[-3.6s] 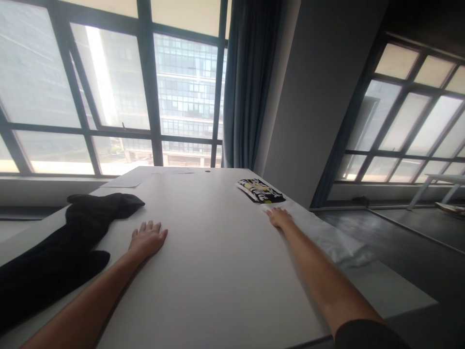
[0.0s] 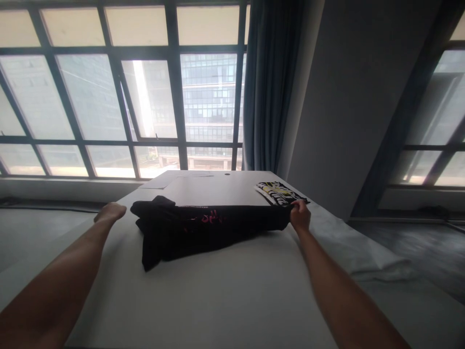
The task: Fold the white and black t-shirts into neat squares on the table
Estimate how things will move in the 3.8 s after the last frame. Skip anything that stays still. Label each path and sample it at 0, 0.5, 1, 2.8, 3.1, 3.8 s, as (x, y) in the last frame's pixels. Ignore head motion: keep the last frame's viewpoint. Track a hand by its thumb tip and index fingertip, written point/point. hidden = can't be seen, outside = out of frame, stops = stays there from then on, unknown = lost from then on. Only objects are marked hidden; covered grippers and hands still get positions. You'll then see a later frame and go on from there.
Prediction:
black t-shirt with pink lettering: (207, 229) (205, 232) (217, 236) hidden (235, 267) (257, 252)
left hand: (131, 205)/(126, 208) (202, 194)/(201, 203) (230, 218)/(230, 218) unknown
right hand: (295, 205)/(291, 204) (249, 216)/(249, 216) (235, 217)/(233, 220) (240, 206)/(242, 215) (242, 209)/(237, 222) (253, 209)/(244, 215)

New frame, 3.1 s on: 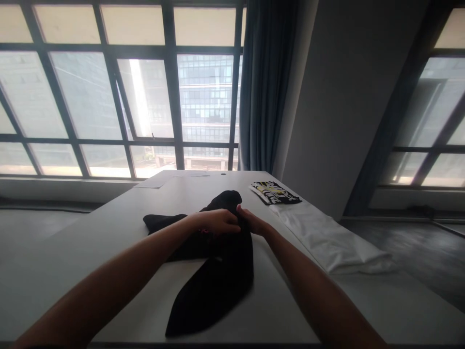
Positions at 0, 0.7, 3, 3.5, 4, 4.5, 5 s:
black t-shirt with pink lettering: (218, 254) (227, 250) (210, 222) (211, 215) (209, 215) (212, 210) (203, 223)
right hand: (234, 206)/(229, 219) (244, 206)/(236, 212) (228, 207)/(232, 202) (235, 197)/(235, 199) (233, 201)/(235, 200) (230, 218)/(237, 219) (255, 213)/(255, 214)

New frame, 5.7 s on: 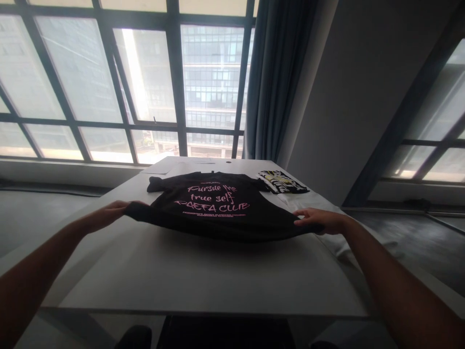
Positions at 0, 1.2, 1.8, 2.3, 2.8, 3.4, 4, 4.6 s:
black t-shirt with pink lettering: (214, 207) (216, 229) (214, 219) (215, 221) (215, 222) (223, 214) (221, 213) (217, 219)
left hand: (134, 207)/(145, 217) (148, 260)/(150, 257) (158, 180)/(147, 182) unknown
right hand: (293, 224)/(289, 220) (272, 207)/(277, 205) (263, 190)/(267, 187) unknown

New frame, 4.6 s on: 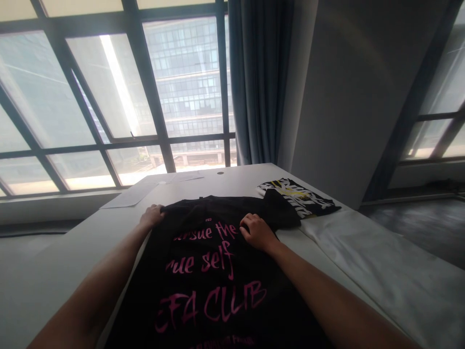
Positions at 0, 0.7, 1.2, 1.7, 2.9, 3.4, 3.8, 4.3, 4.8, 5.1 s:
black t-shirt with pink lettering: (207, 274) (207, 274) (207, 274) hidden (216, 276) (218, 272) (206, 272) (190, 272) (183, 274) (183, 274)
left hand: (166, 212)/(165, 207) (159, 201)/(165, 198) (160, 197)/(160, 197) unknown
right hand: (241, 227)/(241, 227) (241, 227)/(241, 224) (242, 227)/(241, 224) (241, 227)/(241, 224) (255, 216)/(256, 210) (272, 192)/(275, 199) unknown

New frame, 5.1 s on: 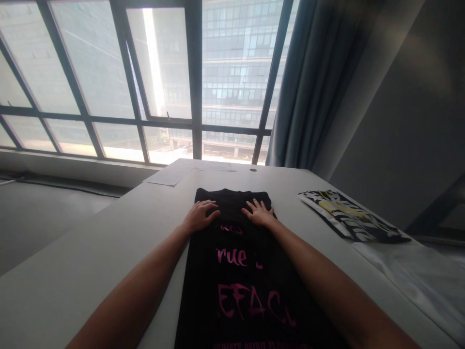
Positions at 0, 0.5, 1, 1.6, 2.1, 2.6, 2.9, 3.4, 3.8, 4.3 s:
black t-shirt with pink lettering: (240, 269) (239, 264) (255, 254) (259, 282) (270, 283) (287, 308) (280, 303) (270, 294) (277, 303) (287, 332)
left hand: (220, 212)/(219, 208) (211, 211)/(208, 204) (208, 204)/(207, 201) (214, 223)/(209, 222) (216, 346)/(202, 318) outside outside outside/(220, 306) outside/(230, 319) outside
right hand: (242, 208)/(247, 202) (262, 203)/(271, 199) (282, 194)/(282, 191) (295, 238)/(300, 239) outside/(384, 332) outside outside outside outside outside

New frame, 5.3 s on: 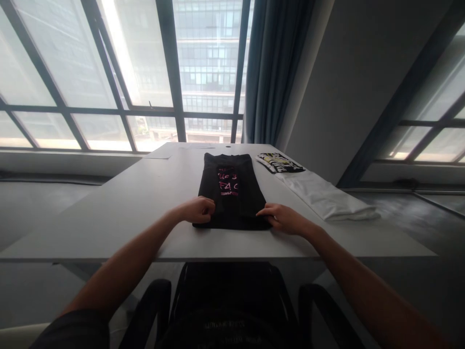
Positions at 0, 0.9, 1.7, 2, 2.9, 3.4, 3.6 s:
black t-shirt with pink lettering: (230, 192) (231, 194) (230, 182) stops
left hand: (206, 218)/(206, 219) (195, 211)/(208, 209) (196, 174)/(195, 175) (204, 191)/(203, 182) (219, 198)/(216, 189) (221, 185)/(218, 178) (224, 185)/(220, 180)
right hand: (268, 219)/(256, 218) (271, 215)/(259, 214) (254, 169)/(255, 172) (254, 187)/(255, 182) (237, 194)/(238, 187) (239, 182)/(239, 176) (226, 186)/(228, 180)

